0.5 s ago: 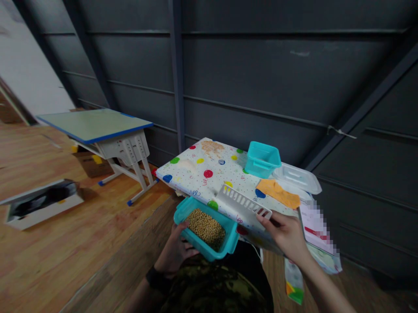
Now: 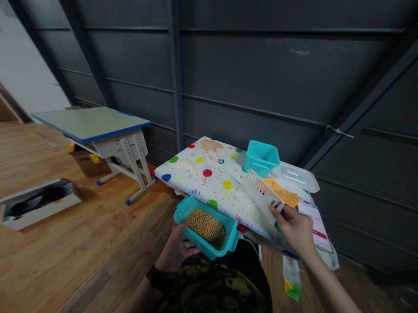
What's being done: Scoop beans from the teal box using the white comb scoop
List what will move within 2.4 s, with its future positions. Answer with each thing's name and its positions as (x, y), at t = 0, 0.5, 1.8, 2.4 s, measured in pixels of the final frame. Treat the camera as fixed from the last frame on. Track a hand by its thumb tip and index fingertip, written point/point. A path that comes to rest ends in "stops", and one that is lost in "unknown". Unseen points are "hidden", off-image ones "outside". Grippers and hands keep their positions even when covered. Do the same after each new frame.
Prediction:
white slotted comb scoop: (262, 195) (252, 203) (243, 178) (238, 170)
right hand: (271, 204)/(279, 223) (265, 213)/(273, 229) (251, 185)/(254, 197) (248, 177)/(251, 186)

